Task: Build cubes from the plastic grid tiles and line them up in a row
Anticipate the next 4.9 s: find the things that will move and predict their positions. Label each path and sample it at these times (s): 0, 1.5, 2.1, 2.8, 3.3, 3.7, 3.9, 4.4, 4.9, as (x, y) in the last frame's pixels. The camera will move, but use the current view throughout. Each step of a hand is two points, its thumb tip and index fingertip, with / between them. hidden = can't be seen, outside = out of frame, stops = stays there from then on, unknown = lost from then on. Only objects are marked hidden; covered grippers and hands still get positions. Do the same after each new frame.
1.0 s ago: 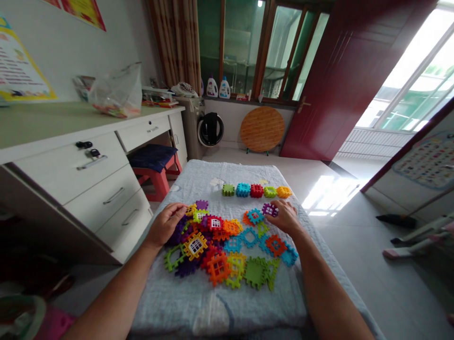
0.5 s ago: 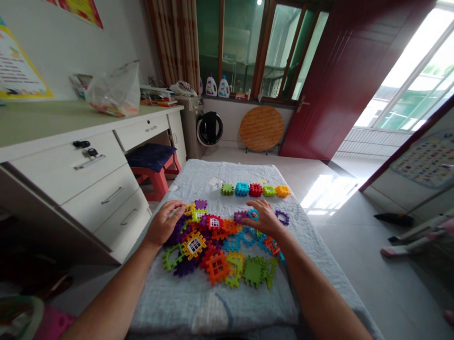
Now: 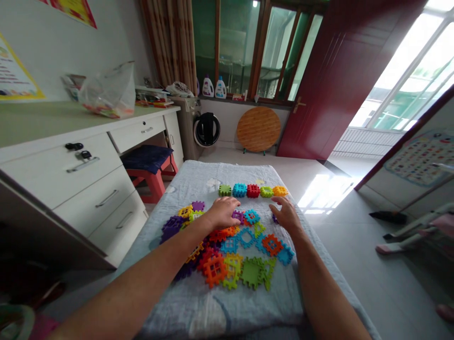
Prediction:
purple tile with white window: (238, 216) (203, 198) (202, 187) (204, 192) (201, 194) (203, 194) (208, 190) (211, 189) (213, 188)
solid purple tile: (198, 205) (198, 205) (198, 205) (204, 192) (202, 193) (205, 193) (209, 189) (213, 188) (215, 186)
left hand: (238, 223)/(240, 208) (201, 211)/(204, 200) (208, 198)/(205, 188) (201, 203)/(205, 192) (195, 204)/(205, 192) (199, 202)/(203, 197) (204, 199)/(207, 193) (206, 199)/(211, 191) (209, 197)/(213, 193)

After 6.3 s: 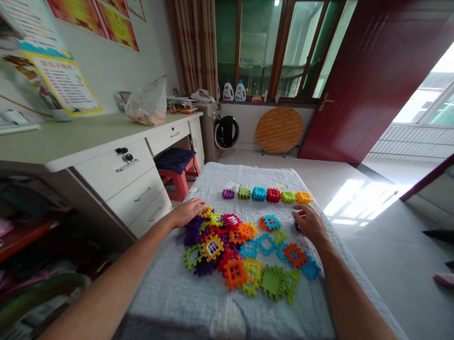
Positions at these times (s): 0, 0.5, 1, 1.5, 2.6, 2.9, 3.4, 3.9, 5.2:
red tile with white window: (232, 220) (234, 221) (233, 221) (233, 221) (257, 221) (256, 220) (256, 219) hidden (284, 217)
lime tile with white window: (216, 219) (223, 221) (219, 222) (218, 221) (247, 224) (255, 220) stops
solid purple tile: hidden hidden hidden hidden hidden (261, 227) (270, 228) (264, 227) (282, 235)
yellow grid tile: (207, 212) (216, 217) (213, 215) (214, 215) (236, 221) (224, 220) (225, 217) (226, 217) (228, 222)
left hand: (205, 206)/(206, 205) (214, 206)/(221, 207) (208, 207)/(212, 206) (212, 223)/(217, 210) (237, 213)/(242, 209) (217, 210)/(220, 206) (228, 225)/(228, 219) (224, 222)/(227, 220) (206, 206)/(211, 207)
right hand: (293, 212)/(292, 209) (292, 213)/(291, 210) (294, 213)/(292, 209) (307, 211)/(304, 205) (265, 233)/(254, 218) (272, 231)/(267, 233) (272, 234)/(265, 230) (264, 232)/(254, 224) (292, 212)/(287, 212)

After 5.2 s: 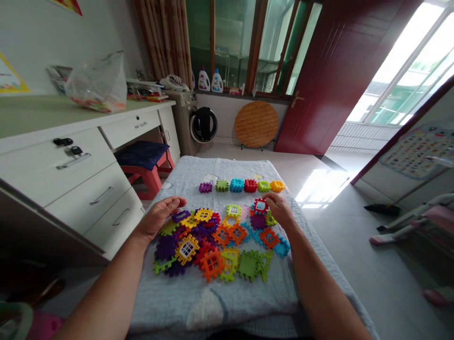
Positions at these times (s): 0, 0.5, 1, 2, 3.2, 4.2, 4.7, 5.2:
red tile with white window: (260, 205) (260, 208) (255, 205) (243, 212) (245, 213) (244, 214) (243, 212) (242, 209)
left hand: (180, 201)/(186, 202) (180, 202)/(185, 202) (184, 204)/(187, 203) (187, 205)/(190, 205) (189, 206)/(190, 205) stops
right hand: (267, 199)/(263, 200) (258, 213)/(257, 201) (254, 208)/(253, 201) (239, 217)/(239, 210) (248, 206)/(247, 212) (249, 208)/(249, 208) (240, 221)/(241, 211) (241, 219)/(240, 208)

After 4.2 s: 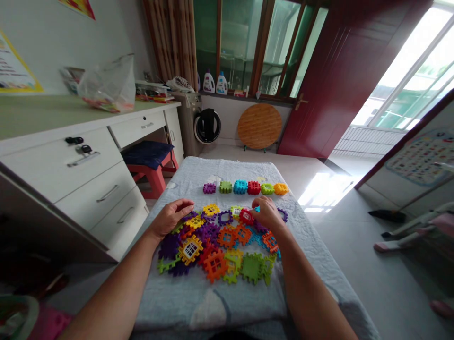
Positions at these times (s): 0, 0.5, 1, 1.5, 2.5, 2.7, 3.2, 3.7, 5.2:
red tile with white window: (247, 216) (247, 214) (245, 211) (257, 180) stops
right hand: (252, 210)/(253, 210) (243, 223)/(244, 213) (244, 221)/(243, 210) (258, 186)/(255, 177) (254, 191)/(251, 180) (257, 189)/(257, 171) (288, 197)/(285, 194) (286, 196)/(283, 194) (260, 211)/(259, 197)

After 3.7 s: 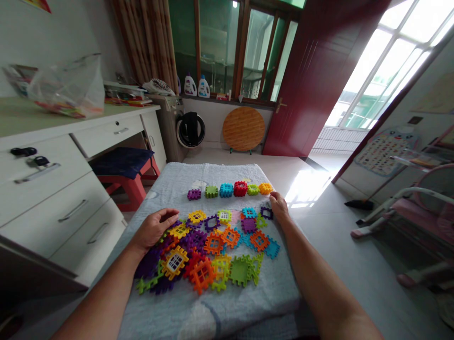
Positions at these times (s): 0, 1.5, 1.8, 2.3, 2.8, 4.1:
solid purple tile: (249, 226) (249, 226) (249, 226) (244, 217) (231, 221) (231, 222)
right hand: (271, 196)/(268, 194) (247, 213)/(245, 199) (250, 210)/(249, 195) (244, 226)/(241, 212) (229, 230)/(229, 214) (257, 212)/(255, 201)

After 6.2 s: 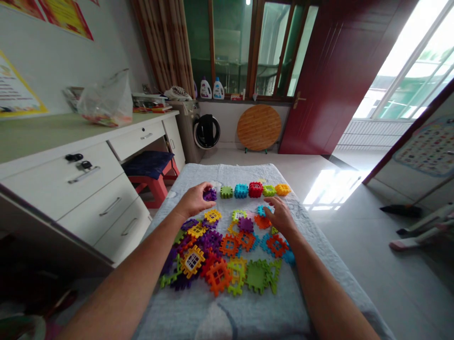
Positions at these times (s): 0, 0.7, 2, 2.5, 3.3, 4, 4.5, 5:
dark purple open frame tile: (209, 195) (197, 196) stops
left hand: (215, 203)/(214, 189) (194, 203)/(200, 194) (192, 201)/(201, 191) (186, 202)/(193, 188) (180, 216)/(182, 210) stops
right hand: (265, 207)/(262, 201) (265, 207)/(263, 202) (266, 208)/(263, 204) (266, 208)/(263, 205) (264, 211)/(261, 207) (248, 233)/(243, 219) (247, 225)/(246, 212) (270, 205)/(264, 198)

